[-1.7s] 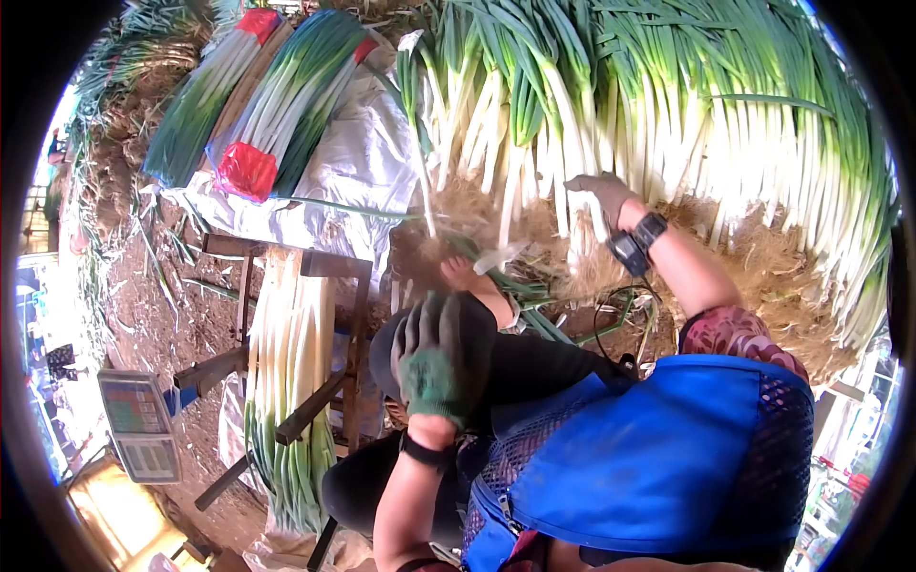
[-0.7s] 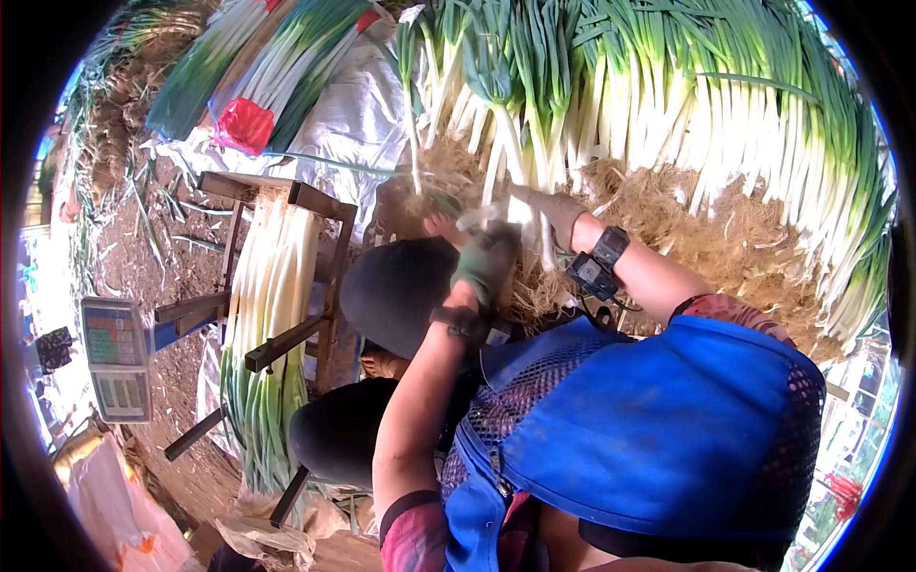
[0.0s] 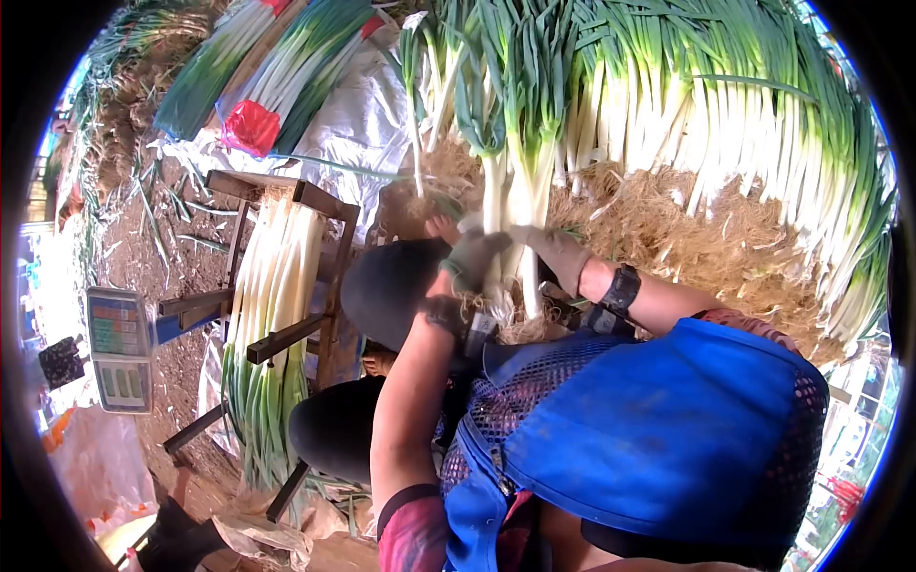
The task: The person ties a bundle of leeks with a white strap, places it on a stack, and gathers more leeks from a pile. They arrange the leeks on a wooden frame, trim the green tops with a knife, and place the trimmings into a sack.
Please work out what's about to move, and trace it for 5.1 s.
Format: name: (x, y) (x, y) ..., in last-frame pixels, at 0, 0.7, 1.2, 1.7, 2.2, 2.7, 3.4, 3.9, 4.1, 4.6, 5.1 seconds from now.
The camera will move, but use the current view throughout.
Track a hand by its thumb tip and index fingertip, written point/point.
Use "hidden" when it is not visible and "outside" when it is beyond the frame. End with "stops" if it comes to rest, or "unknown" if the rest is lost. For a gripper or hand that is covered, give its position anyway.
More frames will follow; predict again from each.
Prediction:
bunch of leeks: (515, 164) (472, 133) (149, 195) (226, 409) (243, 362) (237, 338) (244, 325) (245, 326) (254, 321) (251, 329) (251, 329)
left hand: (503, 250)/(513, 242) (472, 257)/(460, 222) (294, 434)/(191, 440) (243, 378)/(189, 371) (261, 390)/(229, 381) (225, 369)/(209, 356) (225, 352)/(225, 344) (233, 360)/(232, 352) (228, 365)/(218, 363) (229, 338)/(222, 322) (423, 260)/(419, 233)
right hand: (515, 225)/(515, 248) (462, 150)/(443, 194) (136, 306)/(153, 278) (233, 328)/(198, 320) (253, 295)/(233, 275) (242, 252)/(227, 241) (230, 281)/(225, 256) (239, 279)/(245, 254) (246, 271)/(245, 253) (537, 175)/(544, 177) (471, 171)/(491, 180)

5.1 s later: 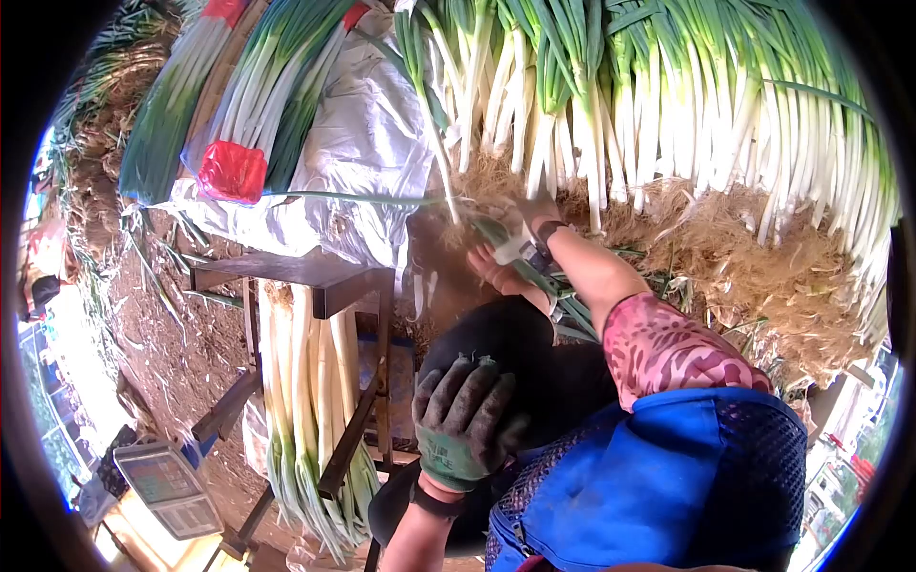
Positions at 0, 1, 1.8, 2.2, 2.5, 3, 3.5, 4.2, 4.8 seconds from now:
bunch of leeks: (570, 100) (574, 93) (635, 239) (621, 222) (608, 249) (563, 231) (593, 285) (607, 331) outside
left hand: (522, 411)/(511, 376) (532, 392)/(512, 361) (603, 304)/(595, 288) (557, 302)/(578, 284) (607, 352)/(599, 318) (606, 335)/(588, 306) (558, 319)/(568, 295) (606, 374)/(560, 336) outside
right hand: (517, 192)/(539, 197) (559, 153)/(589, 143) (620, 277)/(603, 288) (612, 269)/(586, 279) (598, 250)/(574, 259) (596, 262)/(561, 279) (581, 319)/(560, 308) (598, 272)/(542, 301) outside

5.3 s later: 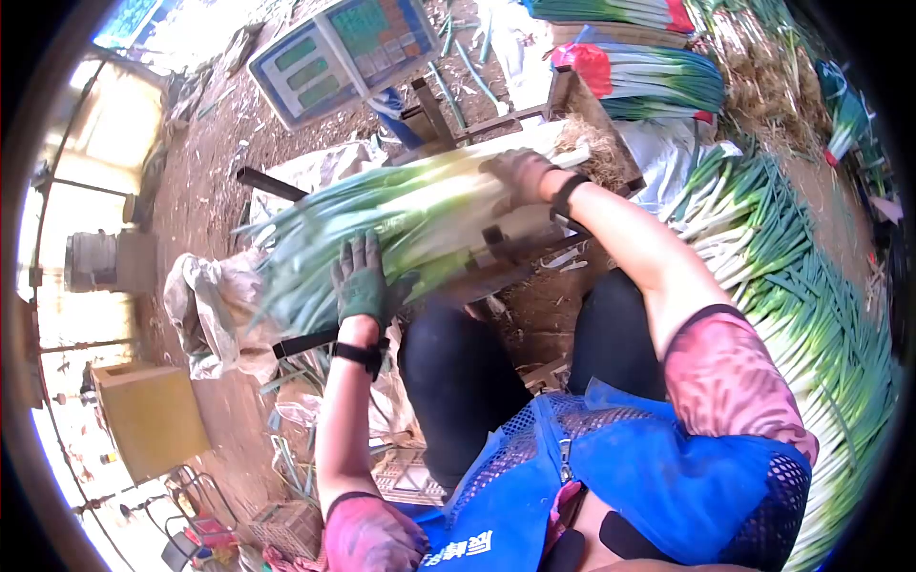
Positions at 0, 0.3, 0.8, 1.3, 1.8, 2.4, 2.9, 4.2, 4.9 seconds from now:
bunch of leeks: (408, 207) (424, 194) (422, 187) (426, 189) (438, 185) (446, 185) (403, 193) (427, 196) (403, 209)
single leek: hidden hidden hidden hidden hidden hidden (454, 214) (822, 108) hidden
left hand: (409, 279)/(368, 229) (423, 242)/(386, 191) (398, 195)/(389, 168) (417, 256)/(410, 209) (407, 221)/(400, 197) (448, 247)/(451, 197) (408, 275)/(394, 244) (388, 227)/(395, 204) (380, 266)/(372, 239)
right hand: (495, 212)/(485, 164) (520, 180)/(528, 147) (516, 165)/(530, 131) (542, 176)/(556, 142) (554, 175)/(574, 165) (723, 175)/(731, 170) (551, 181)/(553, 162) (796, 193)/(800, 205) (704, 268)/(709, 264)

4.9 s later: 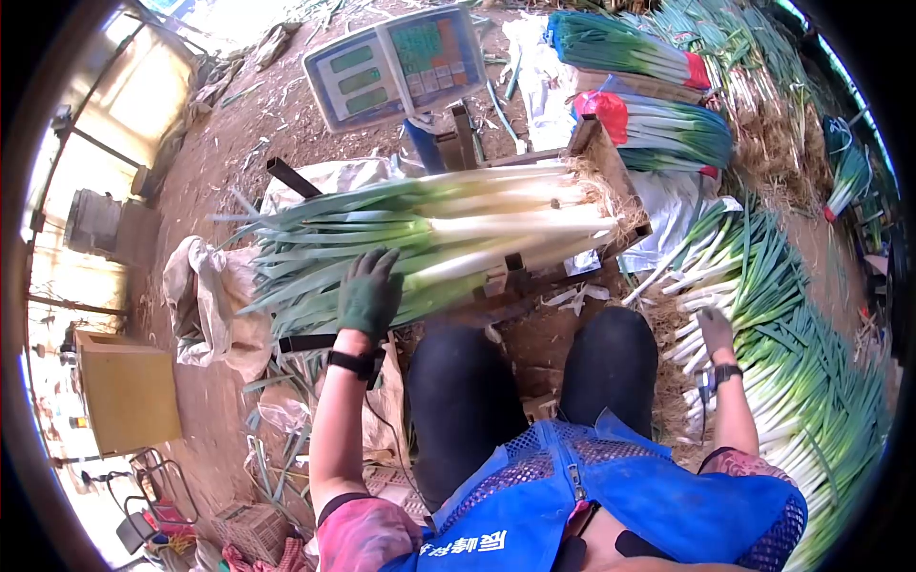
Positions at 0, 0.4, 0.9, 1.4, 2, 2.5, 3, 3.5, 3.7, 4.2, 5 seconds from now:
bunch of leeks: (422, 229) (422, 225) (424, 228) (422, 235) (435, 221) (443, 217) (429, 228) (443, 214) stops
beige plastic crate with blue bags: hidden hidden hidden hidden hidden hidden hidden (379, 554) (388, 553) (421, 556) (437, 548)
left hand: (397, 278)/(394, 251) (376, 244)/(373, 221) (402, 209)/(393, 185) (436, 206)/(425, 187) (441, 242)/(434, 196) (461, 244)/(469, 205) (473, 223)/(470, 204) (405, 514)/(378, 509) (435, 518)/(410, 526) (479, 535)/(473, 536) (369, 489)/(376, 492)
right hand: (698, 314)/(703, 311) (557, 189)/(556, 168) (534, 202)/(524, 172) (518, 203)/(521, 182) (551, 215)/(554, 203) (539, 228)/(545, 204) (567, 239)/(567, 225) (601, 247)/(602, 232) (617, 257)/(618, 245) (613, 230)/(615, 220) (680, 295)/(683, 287)

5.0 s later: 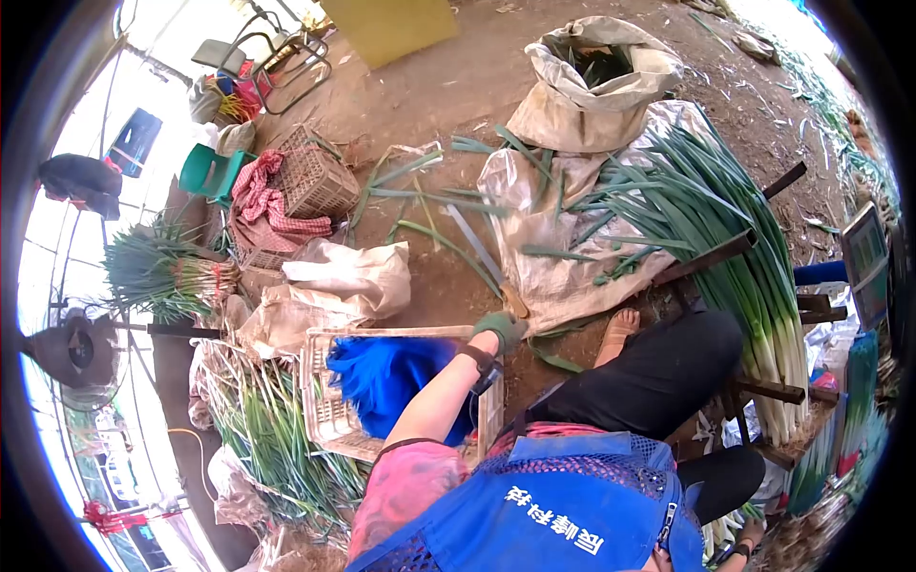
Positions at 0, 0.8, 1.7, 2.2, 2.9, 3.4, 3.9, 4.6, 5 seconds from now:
long knife with wooden handle: (487, 262) (480, 258) (527, 195) (794, 257) (743, 364) (750, 375) (809, 362) (816, 240) (804, 202)
left hand: (526, 323)/(514, 329) (533, 296)/(531, 304) (605, 263)/(611, 262) (721, 407)/(742, 392) (730, 350)/(736, 352) (752, 351)/(751, 353) (751, 330)/(742, 319) (756, 204)/(731, 199) (714, 110)/(695, 117)
right hand: (751, 514)/(752, 514) (727, 547)/(724, 551) (778, 415)/(779, 405) (762, 376)/(767, 369) (757, 382)/(756, 375) (758, 386)/(755, 377) (825, 386)/(816, 380) (849, 337)/(844, 336) (833, 276)/(828, 280)

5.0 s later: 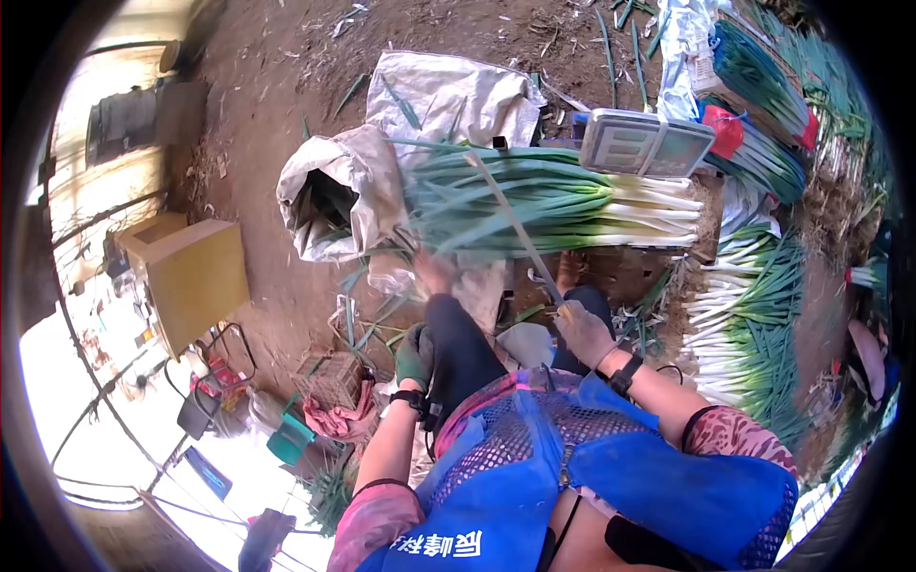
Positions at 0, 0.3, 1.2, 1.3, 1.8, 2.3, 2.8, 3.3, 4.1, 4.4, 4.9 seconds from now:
long knife with wooden handle: (518, 229) (495, 196) (494, 184) (496, 181) (507, 191) (498, 172) (504, 194) (503, 201) (509, 235) (512, 245) (511, 257)
bunch of green leek tops: (437, 203) (437, 203) (437, 203) (458, 197) (474, 223) (475, 216) (479, 225) (485, 241) (480, 253) (477, 250) (473, 257)
left hand: (426, 331)/(424, 326) (380, 293)/(380, 287) (463, 134)/(465, 123) (476, 136)/(477, 134) (496, 163)/(499, 173) (486, 161)/(487, 163) (497, 154)/(501, 156) (489, 190)/(493, 190) (487, 196)/(489, 195) (481, 196)/(483, 195) (480, 197)/(480, 195)
right hand: (559, 320)/(563, 309) (506, 273)/(516, 266) (491, 244)/(504, 242) (490, 244)/(503, 242) (496, 248)/(510, 245) (497, 216)/(505, 217) (496, 241)/(504, 241) (500, 239)/(510, 240) (496, 289)/(506, 286) (496, 302)/(504, 294) (501, 301)/(507, 292)

